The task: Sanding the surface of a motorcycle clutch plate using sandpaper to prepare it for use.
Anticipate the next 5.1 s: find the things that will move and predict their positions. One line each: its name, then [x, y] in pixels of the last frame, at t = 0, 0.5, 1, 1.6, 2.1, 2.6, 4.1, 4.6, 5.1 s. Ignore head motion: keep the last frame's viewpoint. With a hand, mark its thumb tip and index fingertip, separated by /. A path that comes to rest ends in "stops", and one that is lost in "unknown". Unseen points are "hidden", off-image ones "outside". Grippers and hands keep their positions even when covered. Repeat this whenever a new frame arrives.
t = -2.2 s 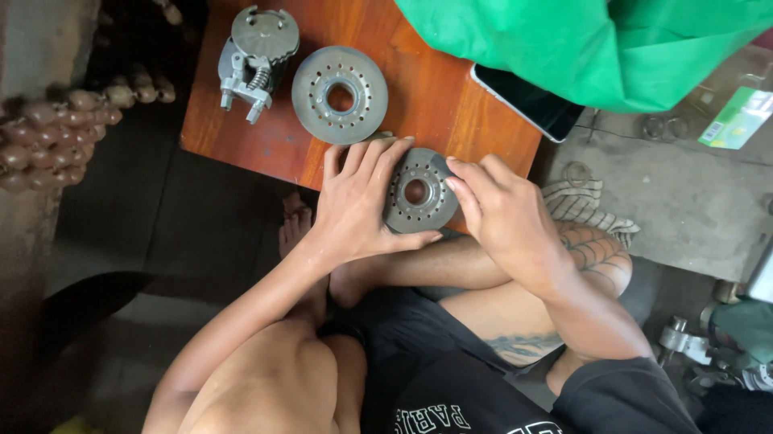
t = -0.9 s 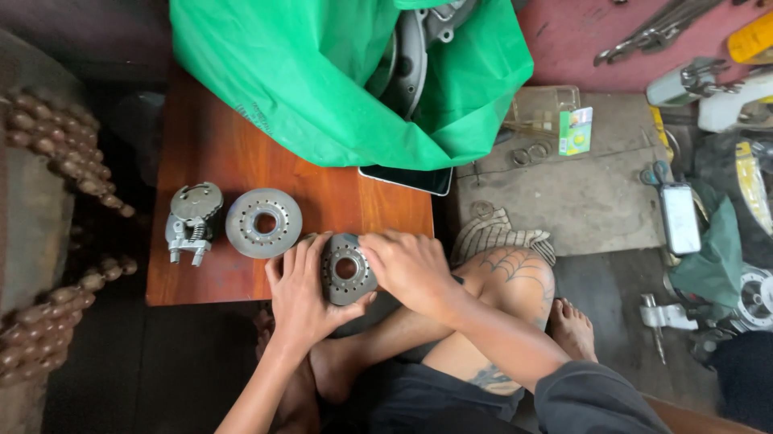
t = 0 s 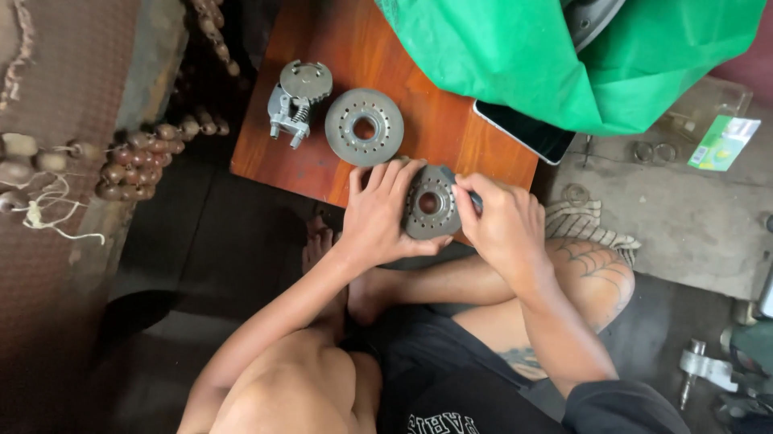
thin dark sanding strip: [475, 198] [480, 207] [480, 208] [470, 210] [470, 207] [478, 196] [486, 216] [486, 209] [481, 183]
right hand: [459, 190]/[462, 193] [465, 203]/[467, 204] [462, 203]/[466, 204] [453, 207]/[456, 210] [452, 205]/[455, 205] [471, 197]/[468, 198] [477, 217]/[477, 221] [477, 208]/[476, 211] [460, 186]/[456, 179]

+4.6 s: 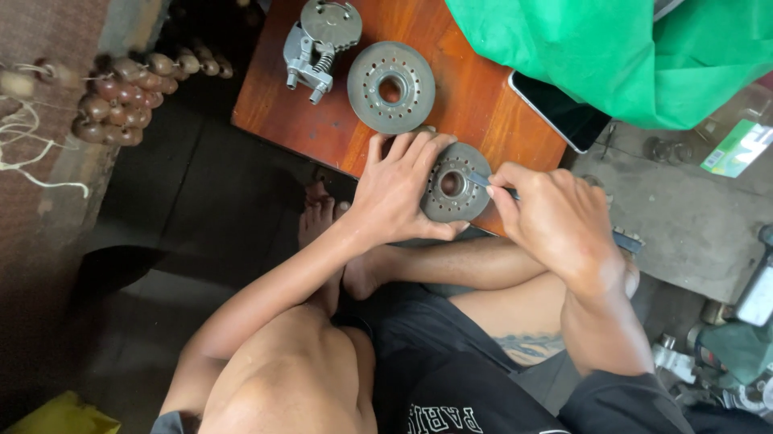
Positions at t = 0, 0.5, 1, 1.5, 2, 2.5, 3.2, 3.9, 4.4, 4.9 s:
thin dark sanding strip: [512, 194] [511, 166] [502, 172] [512, 174] [529, 178] [519, 174] [520, 177] [494, 207] [486, 202] [487, 203]
right hand: [503, 192]/[501, 195] [488, 167]/[483, 158] [479, 174]/[478, 167] [486, 177]/[486, 171] [499, 175]/[500, 174] [495, 174]/[495, 167] [490, 175]/[489, 169] [466, 199]/[465, 198] stops

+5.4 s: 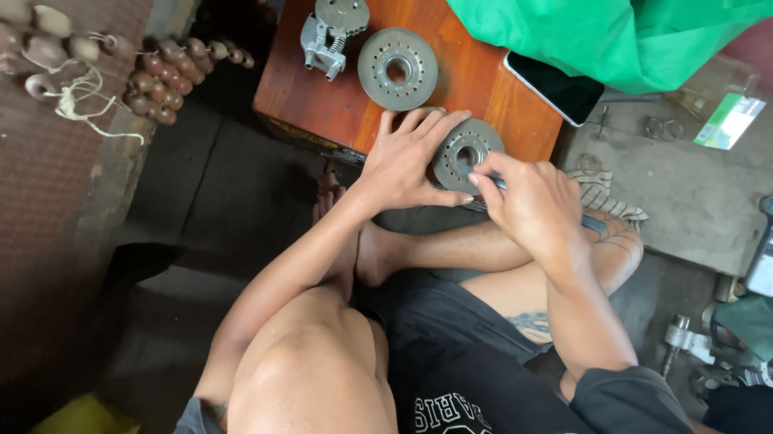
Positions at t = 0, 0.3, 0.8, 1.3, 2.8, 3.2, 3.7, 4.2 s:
thin dark sanding strip: [499, 182] [495, 187] [509, 184] [510, 185] [520, 190] [531, 180] [518, 175] [512, 171]
right hand: [482, 180]/[481, 180] [483, 185]/[482, 185] [490, 182]/[488, 181] [495, 182]/[495, 188] [500, 186]/[497, 188] [513, 175]/[509, 172] [513, 176]/[512, 184] [513, 173]/[513, 178]

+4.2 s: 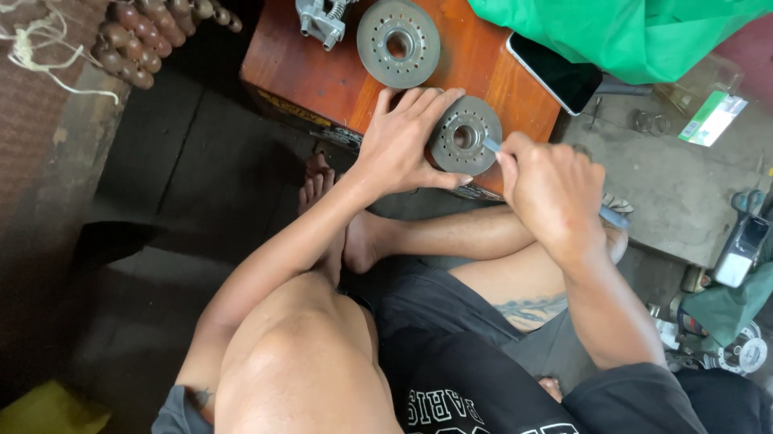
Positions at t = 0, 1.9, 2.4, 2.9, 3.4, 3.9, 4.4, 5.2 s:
round perforated metal clutch plate: [464, 136] [468, 108] [467, 132] stops
thin dark sanding strip: [510, 157] hidden [528, 166] [520, 152] [508, 166] [501, 158] [505, 178] [498, 185]
left hand: [467, 185]/[459, 95] [467, 153]/[461, 84] [479, 193]/[462, 72] [471, 181]/[472, 89] stops

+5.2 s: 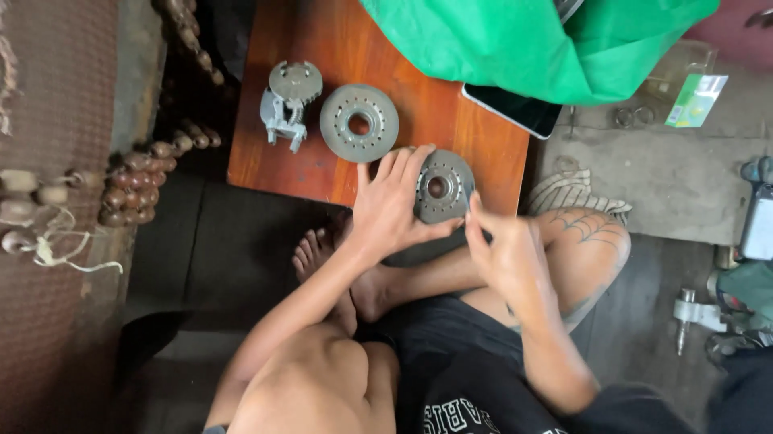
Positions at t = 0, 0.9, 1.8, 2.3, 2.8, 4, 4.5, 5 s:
thin dark sanding strip: [482, 228] [479, 202] [483, 218] [504, 224] [483, 215] [486, 209] [485, 228] [487, 207]
left hand: [455, 227]/[431, 147] [451, 227]/[429, 145] [450, 228]/[427, 148] [455, 240]/[415, 152] [457, 234]/[425, 143] [451, 234]/[429, 154] stops
right hand: [473, 211]/[468, 192] [467, 196]/[460, 172] [471, 201]/[462, 186] [500, 207]/[499, 181] [483, 217]/[477, 192] [476, 205]/[471, 178] [472, 214]/[468, 186] [474, 200]/[468, 174]

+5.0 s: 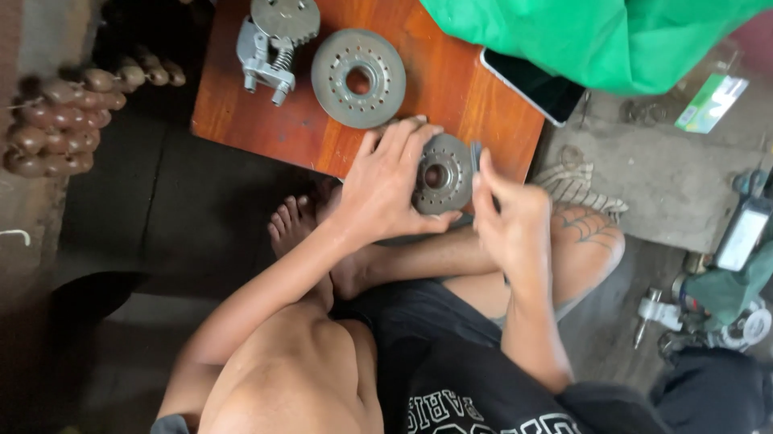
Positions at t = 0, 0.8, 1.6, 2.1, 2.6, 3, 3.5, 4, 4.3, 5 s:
thin dark sanding strip: [492, 198] [486, 209] [484, 212] [483, 189] [484, 200] [482, 202] [486, 229] [485, 215] [483, 222] [483, 229]
right hand: [479, 189]/[475, 158] [475, 194]/[472, 163] [478, 195]/[471, 167] [471, 177]/[469, 146] [470, 185]/[467, 153] [469, 190]/[466, 159] [477, 214]/[474, 183] [472, 199]/[468, 168] [472, 210]/[465, 181] [473, 209]/[468, 176]

